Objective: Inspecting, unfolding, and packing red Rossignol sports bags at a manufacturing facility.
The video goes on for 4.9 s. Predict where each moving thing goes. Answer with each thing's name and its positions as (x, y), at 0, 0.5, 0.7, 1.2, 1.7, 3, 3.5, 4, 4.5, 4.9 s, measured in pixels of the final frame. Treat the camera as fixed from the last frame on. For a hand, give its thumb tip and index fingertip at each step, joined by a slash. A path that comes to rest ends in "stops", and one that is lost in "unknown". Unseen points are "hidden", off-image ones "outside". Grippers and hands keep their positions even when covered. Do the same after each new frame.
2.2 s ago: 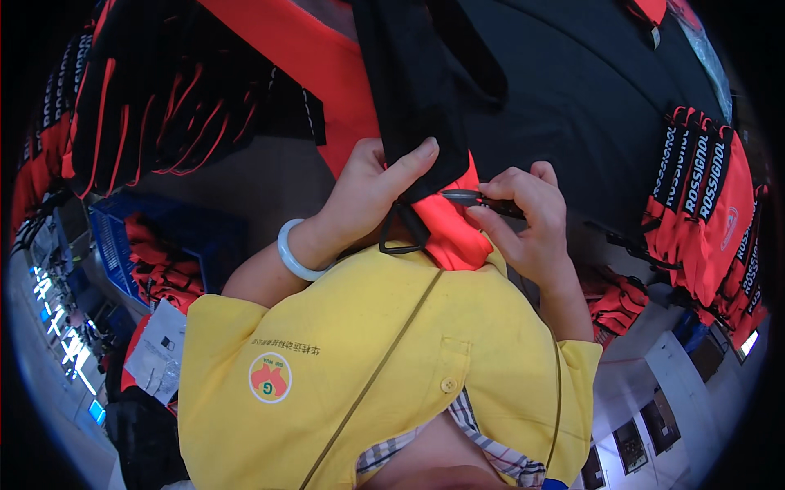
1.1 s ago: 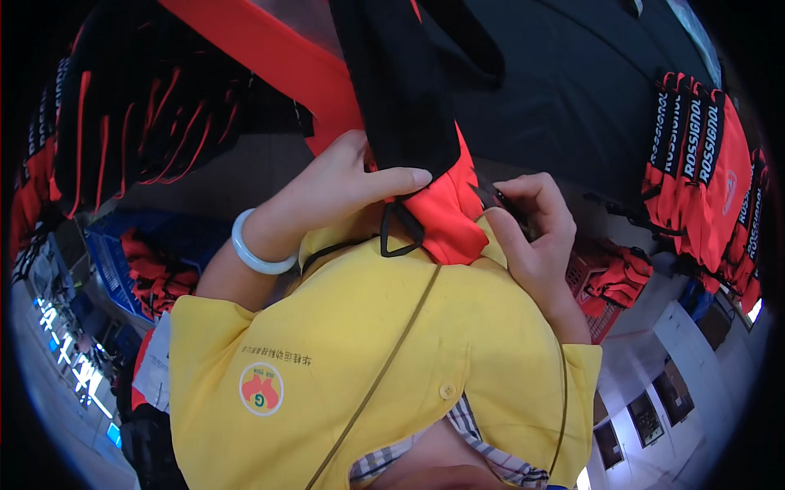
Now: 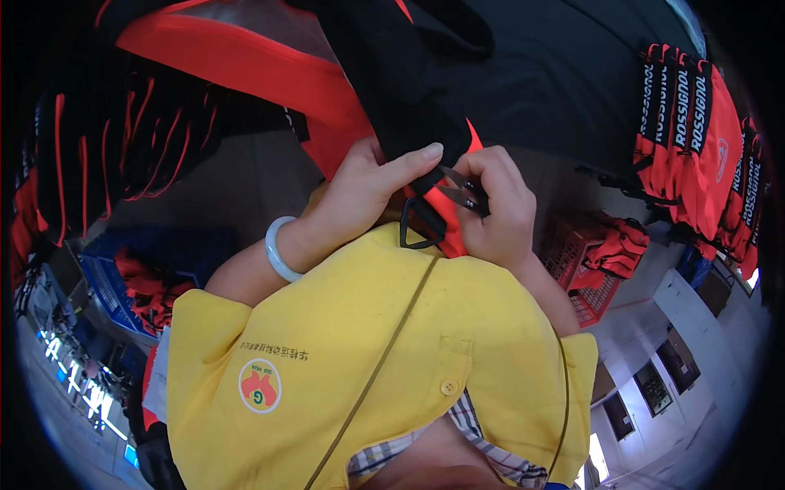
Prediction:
red and black Rossignol bag: (343, 80) (334, 85) (330, 85) (330, 86) (327, 90) (342, 88) stops
small black thread snips: (464, 192) (485, 178) (472, 166) (458, 164) (475, 157) (468, 179) (467, 182) (461, 191) stops
left hand: (433, 145)/(437, 154) (411, 141)/(430, 132) (408, 139)/(429, 131) (409, 140)/(427, 131) (408, 140)/(425, 130) (420, 123)/(430, 124) (418, 126)/(430, 124) (413, 131)/(423, 134) (411, 133)/(418, 123) (409, 133)/(415, 119)
right hand: (456, 177)/(461, 169) (480, 184)/(495, 159) (465, 181)/(482, 159) (457, 173)/(475, 159) (469, 166)/(488, 154) (467, 190)/(484, 180) (460, 190)/(481, 188) (456, 199)/(476, 193) (451, 198)/(473, 195) (449, 199)/(465, 196)

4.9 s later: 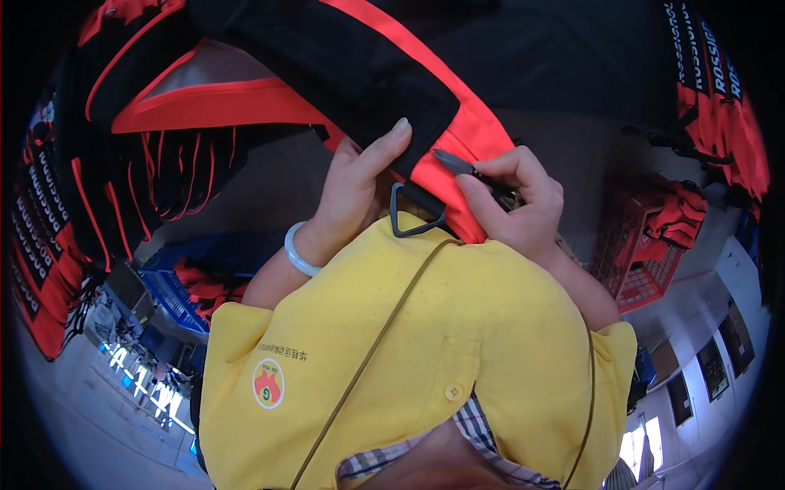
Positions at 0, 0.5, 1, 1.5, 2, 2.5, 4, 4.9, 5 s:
red and black Rossignol bag: (319, 92) (324, 88) (321, 86) (326, 83) (311, 80) (319, 81) (345, 55) (384, 31) (380, 19)
small black thread snips: (469, 173) (464, 170) (463, 171) (566, 122) (460, 163) (461, 143) hidden hidden hidden
left hand: (398, 118)/(409, 100) (395, 121)/(406, 102) (395, 120)/(401, 97) (392, 128)/(396, 102) (394, 126)/(400, 100) (398, 122)/(400, 97) (301, 169)/(299, 150) (274, 18)/(246, 39) outside/(244, 4)
right hand: (461, 181)/(479, 175) (461, 176)/(479, 168) (463, 178)/(478, 171) (547, 128)/(547, 106) (456, 172)/(479, 160) (457, 151)/(485, 135) (427, 13)/outside outside outside

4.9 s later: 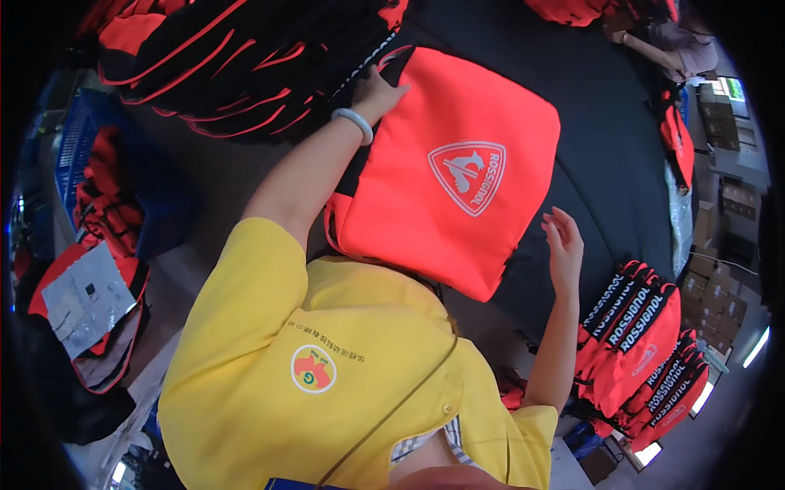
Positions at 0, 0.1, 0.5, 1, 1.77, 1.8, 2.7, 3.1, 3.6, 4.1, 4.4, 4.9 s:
red and black Rossignol bag: (444, 171) (463, 176) (575, 279) (587, 363) (591, 354) (590, 356) (573, 215) (569, 204) (571, 212) (513, 204) (515, 218) (512, 225)
left hand: (409, 83)/(374, 64) (451, 93)/(422, 58) (550, 228)/(599, 185) (576, 383)/(609, 345) (634, 349)/(626, 341) (632, 355)/(626, 341) outside outside outside (510, 117)/(515, 86) (491, 115)/(523, 60) (501, 151)/(531, 93)
right hand: (551, 226)/(553, 213) (567, 226)/(573, 208) (636, 257)/(653, 235) (642, 325)/(648, 323) (680, 279)/(667, 278) (682, 277)/(668, 273) (689, 281)/(673, 257) (695, 258)/(686, 234) (686, 264)/(692, 249) (476, 304)/(470, 281) (484, 307)/(485, 300) (487, 268)/(515, 234)

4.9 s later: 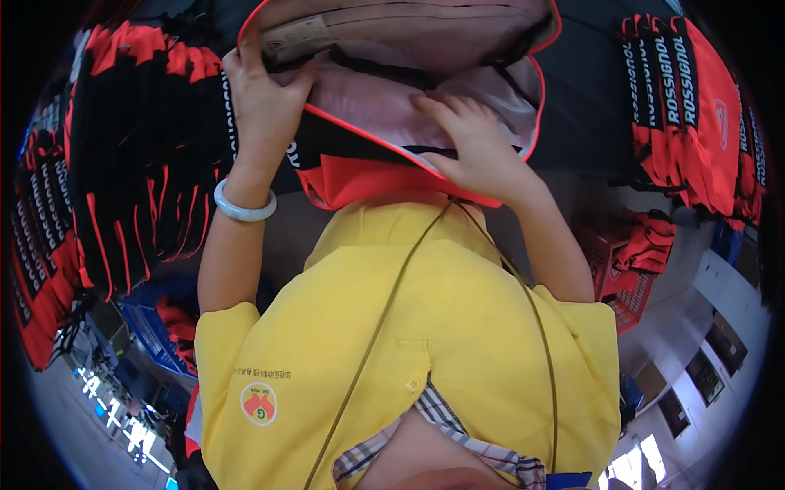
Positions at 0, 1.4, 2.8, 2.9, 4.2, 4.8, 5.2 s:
red and black Rossignol bag: (399, 98) (436, 137) (375, 124) (379, 124) (387, 111) (338, 33) (161, 12)
left hand: (314, 62)/(255, 16) (334, 192)/(321, 132) (283, 29)/(259, 27) (309, 32)/(284, 28) (306, 77)/(294, 71) (221, 23)/(219, 15) unknown
right hand: (433, 153)/(422, 99) (365, 213)/(386, 187) (393, 231)/(372, 210) (427, 252)/(405, 232) (479, 130)/(487, 120) (515, 81)/(511, 62) (598, 31)/outside

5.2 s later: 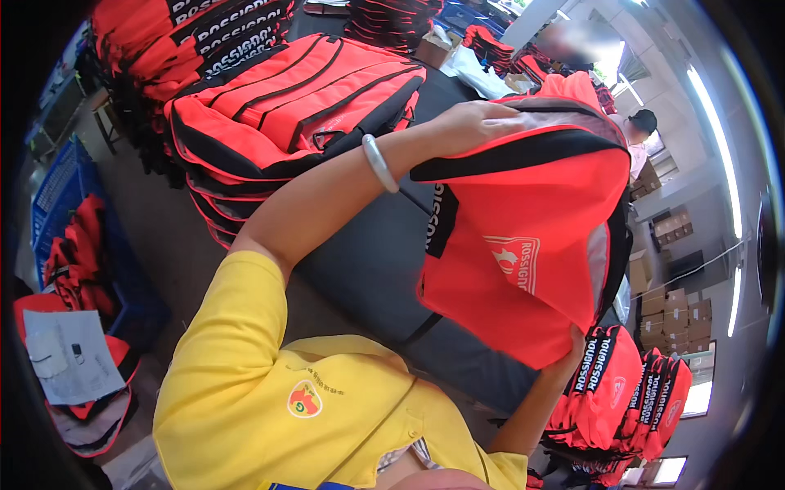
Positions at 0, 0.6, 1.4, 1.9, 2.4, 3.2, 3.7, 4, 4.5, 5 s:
red and black Rossignol bag: (525, 227) (524, 156) (513, 8) (375, 5) (293, 14) hidden hidden hidden hidden hidden
red and black Rossignol bag: (294, 100) (294, 100) (294, 100) (294, 100) (294, 100) (291, 98) (506, 96) (485, 235) (452, 324) (485, 321)
left hand: (514, 134)/(516, 111) (546, 259)/(582, 239) (339, 98)/(340, 81) (345, 100)/(346, 81) (330, 102)/(330, 82) (311, 72)/(319, 63) (205, 65)/(169, 18) (372, 208)/(362, 176) (401, 312)/(399, 311) (462, 365)/(461, 339)
right hand: (574, 326)/(571, 305) (573, 219)/(560, 215) (585, 39)/(579, 43) outside outside (346, 166)/(332, 130) (649, 144)/(652, 132) (627, 217)/(618, 210) (443, 380)/(451, 367) (473, 357)/(475, 355)

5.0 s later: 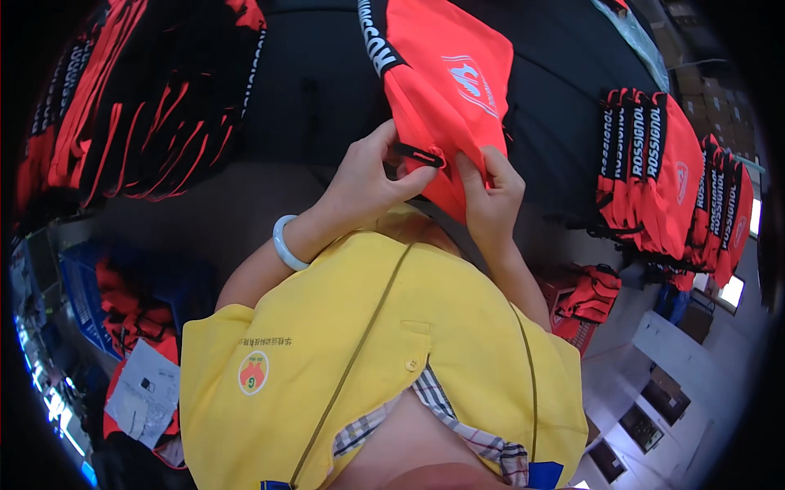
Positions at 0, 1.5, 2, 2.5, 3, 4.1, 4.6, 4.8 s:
red and black Rossignol bag: (444, 98) (436, 121) (411, 131) (372, 123) (372, 139) (431, 71) (463, 36) (481, 25)
left hand: (437, 176)/(426, 137) (377, 148)/(414, 150) (324, 151)/(354, 145) (275, 174)/(299, 166) (262, 179)/(284, 170) (322, 88)/(321, 72) (360, 40)/(361, 11) (392, 10)/(402, 6)
right hand: (456, 158)/(460, 153) (483, 212)/(483, 187) (505, 202)/(484, 192) (507, 173)/(470, 151) (484, 173)/(455, 154) (529, 112)/(539, 103) (581, 85)/(570, 95) (599, 74)/(591, 88)

